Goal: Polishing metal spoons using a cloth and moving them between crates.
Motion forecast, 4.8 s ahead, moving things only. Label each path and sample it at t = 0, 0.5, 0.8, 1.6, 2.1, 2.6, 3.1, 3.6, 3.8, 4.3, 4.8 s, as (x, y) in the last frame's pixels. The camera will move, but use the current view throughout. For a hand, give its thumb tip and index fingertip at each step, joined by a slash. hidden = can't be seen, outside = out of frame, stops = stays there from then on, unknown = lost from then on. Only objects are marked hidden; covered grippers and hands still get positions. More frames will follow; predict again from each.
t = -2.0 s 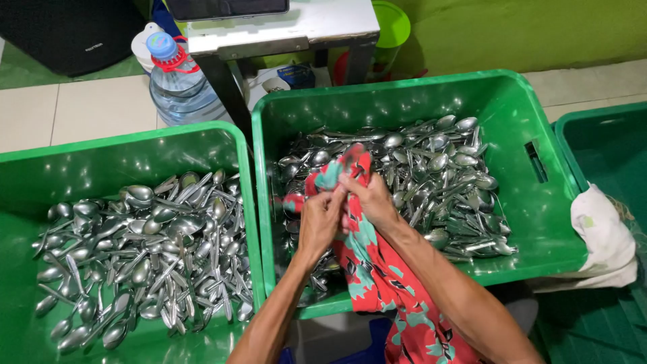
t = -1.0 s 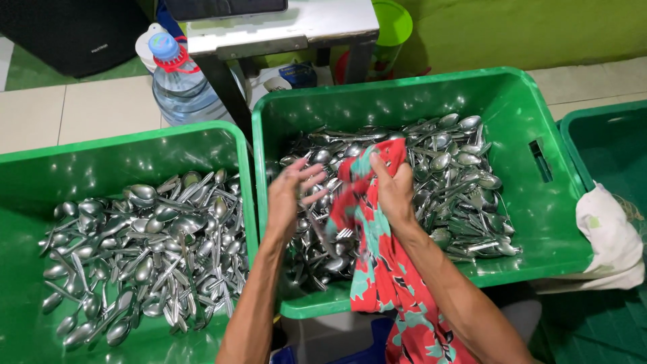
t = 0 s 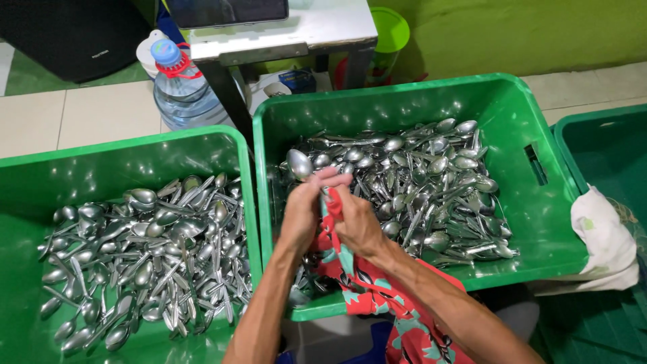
red floral cloth: (382, 291) (386, 278) (387, 260) (418, 243) (422, 244) (414, 264) (398, 274) (394, 261) (395, 270) (399, 264) (393, 264)
bunch of metal spoons: hidden hidden hidden hidden (331, 194) (329, 167) (332, 186) (341, 180) (347, 180) (338, 177) (338, 179)
left hand: (319, 180)/(347, 176) (350, 201)/(351, 212) (305, 176)/(322, 178) (319, 187)/(314, 186) (343, 206)/(333, 210) (318, 187)/(312, 193) (325, 195)/(326, 203) (325, 195)/(324, 205) (329, 195)/(325, 209) (323, 195)/(319, 207) (324, 195)/(319, 208)
right hand: (333, 211)/(329, 204) (343, 187)/(336, 167) (400, 157)/(392, 157) (444, 123)/(434, 130) (428, 139)/(442, 132) (399, 152)/(411, 138) (345, 178)/(351, 168) (379, 157)/(390, 146) (368, 161)/(356, 162) (378, 151)/(382, 148) (371, 161)/(381, 150)

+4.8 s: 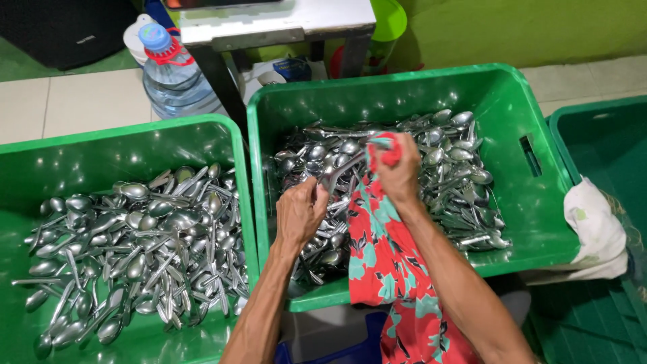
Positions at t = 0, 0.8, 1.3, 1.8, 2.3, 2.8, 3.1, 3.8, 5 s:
red floral cloth: (392, 258) (394, 271) (396, 273) (388, 270) (397, 283) (396, 287) (404, 294) (395, 281) (390, 284)
bunch of metal spoons: (339, 173) (308, 168) (318, 189) (302, 198) (317, 219) (300, 195) (291, 195) (305, 187) (282, 167)
left hand: (324, 189)/(318, 202) (280, 163)/(281, 179) (305, 169)/(301, 184) (297, 169)/(313, 160) (295, 168)/(332, 164) (283, 167)/(308, 162) (268, 167)/(290, 164) (308, 184)/(308, 182) (331, 176)/(336, 167)
right hand: (372, 155)/(381, 144) (347, 183)/(351, 182) (337, 204)/(329, 198) (347, 173)/(353, 167) (317, 204)/(308, 197) (309, 217)/(300, 212) (301, 247)/(303, 230) (335, 188)/(310, 166) (325, 198)/(323, 186)

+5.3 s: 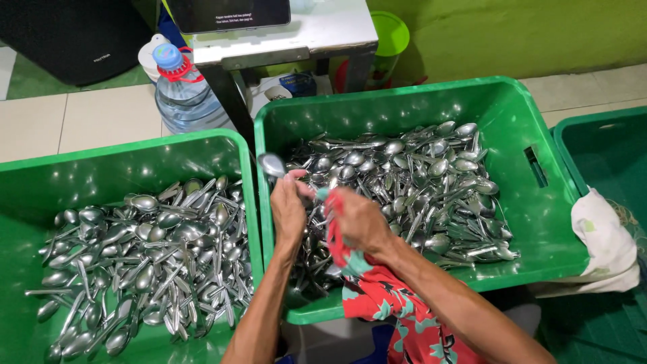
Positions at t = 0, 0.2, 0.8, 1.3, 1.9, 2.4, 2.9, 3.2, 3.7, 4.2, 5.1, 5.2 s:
red floral cloth: (392, 295) (390, 285) (392, 281) (388, 287) (418, 308) (425, 313) (399, 298) (402, 298) (391, 273) (394, 281) (388, 285) (388, 283)
bunch of metal spoons: (278, 172) (296, 176) (349, 189) (326, 207) hidden hidden hidden hidden hidden hidden hidden hidden
bunch of metal spoons: hidden hidden hidden hidden hidden hidden hidden (308, 162) (328, 166) (334, 187) (328, 192) (329, 190)
left hand: (286, 178)/(306, 175) (331, 187)/(345, 202) (352, 201)/(338, 184) (319, 181)/(334, 173) (168, 142)/(117, 140) (384, 177)/(379, 182) (380, 164)/(378, 169) (329, 160)/(328, 164) (311, 194)/(321, 197) (324, 202)/(332, 212) (327, 204)/(333, 206) (330, 207)/(336, 208)
right hand: (331, 207)/(329, 201) (330, 190)/(326, 171) (354, 178)/(361, 189) (331, 187)/(327, 179) (311, 246)/(316, 239) (320, 241)/(319, 231) (315, 240)/(318, 233) (328, 224)/(332, 222) (370, 161)/(381, 152) (359, 168)/(354, 167) (335, 180)/(329, 172) (341, 172)/(336, 166)

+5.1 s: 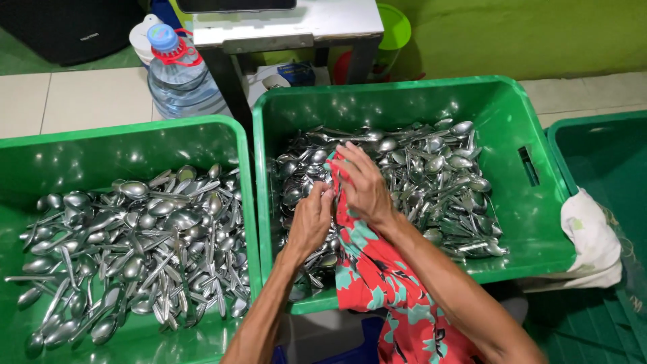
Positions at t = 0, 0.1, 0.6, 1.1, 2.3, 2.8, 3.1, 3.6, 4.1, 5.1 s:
red floral cloth: (386, 273) (385, 272) (385, 262) (387, 263) (391, 281) (384, 257) (389, 279) (384, 264) (386, 281) (381, 277)
bunch of metal spoons: (330, 182) (331, 180) (349, 181) (327, 156) (337, 160) (335, 180) (336, 185) (338, 192) (310, 185) (326, 189)
left hand: (329, 193)/(334, 196) (332, 197)/(337, 198) (329, 199)/(334, 201) (367, 219)/(352, 186) (312, 179)/(333, 217) (328, 196)/(339, 197) (320, 196)/(326, 196) (326, 201)/(330, 206) (304, 183)/(302, 179) (323, 194)/(331, 208)
right hand: (337, 170)/(331, 162) (342, 163)/(337, 157) (383, 144)/(376, 157) (362, 151)/(369, 161) (329, 191)/(318, 180) (390, 155)/(390, 142) (338, 190)/(320, 174) (377, 164)/(371, 150) (320, 212)/(333, 215) (336, 186)/(336, 182)

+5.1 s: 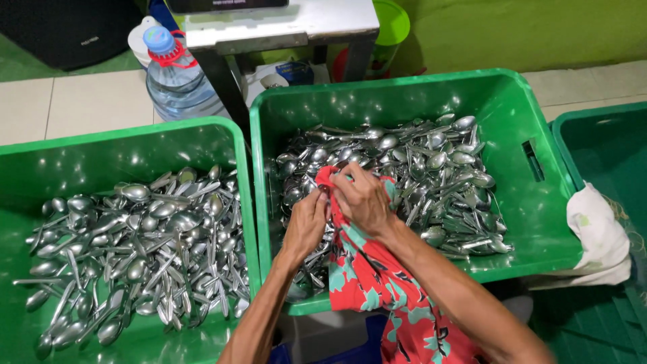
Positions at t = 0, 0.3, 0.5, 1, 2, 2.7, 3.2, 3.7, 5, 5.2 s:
red floral cloth: (382, 278) (384, 274) (384, 281) (384, 278) (386, 284) (388, 254) (392, 271) (401, 256) (419, 245) (420, 249)
bunch of metal spoons: (325, 190) (333, 183) (334, 177) (336, 165) hidden hidden hidden hidden hidden hidden
left hand: (322, 195)/(331, 210) (324, 198)/(333, 197) (325, 201)/(336, 198) (335, 204)/(337, 182) (281, 167)/(315, 164) (271, 183)/(264, 169) (339, 190)/(349, 205) (354, 199)/(347, 187) (343, 191)/(334, 188) (339, 176)/(335, 167)
right hand: (335, 187)/(334, 183) (362, 165)/(358, 161) (340, 184)/(326, 177) (337, 178)/(342, 188) (310, 211)/(293, 195) (375, 163)/(357, 153) (394, 166)/(390, 154) (401, 178)/(398, 160) (409, 148)/(427, 134) (412, 150)/(429, 137)

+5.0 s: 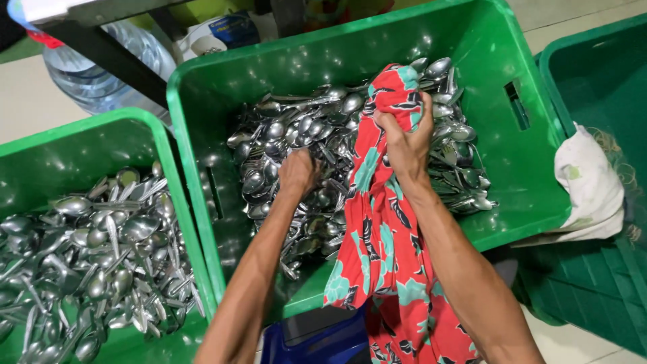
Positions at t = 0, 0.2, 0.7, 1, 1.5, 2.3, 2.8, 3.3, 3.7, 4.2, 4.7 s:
red floral cloth: (394, 233) (396, 235) (392, 232) (389, 235) (378, 248) (385, 269) (381, 252) (375, 263) (376, 254) (375, 253) (365, 272)
bunch of metal spoons: hidden (280, 132) (291, 161) (272, 167) (280, 144) (288, 170) (287, 160) (283, 166) (294, 152) (294, 154) hidden
left hand: (318, 166)/(308, 164) (304, 156)/(298, 146) (296, 183)/(302, 189) (258, 171)/(266, 162) (275, 188)/(284, 181) (285, 186)/(293, 190) (272, 184)/(286, 191) (284, 186)/(291, 189) (280, 190)/(284, 191) (280, 191)/(283, 191) (291, 192)/(290, 178)
right hand: (374, 119)/(395, 98) (378, 120)/(398, 101) (372, 123)/(389, 109) (375, 124)/(394, 110) (338, 121)/(352, 105) (305, 167)/(310, 156) (333, 134)/(345, 123) (313, 158)/(304, 138) (325, 142)/(326, 125) (329, 135)/(332, 118) (278, 176)/(290, 154)

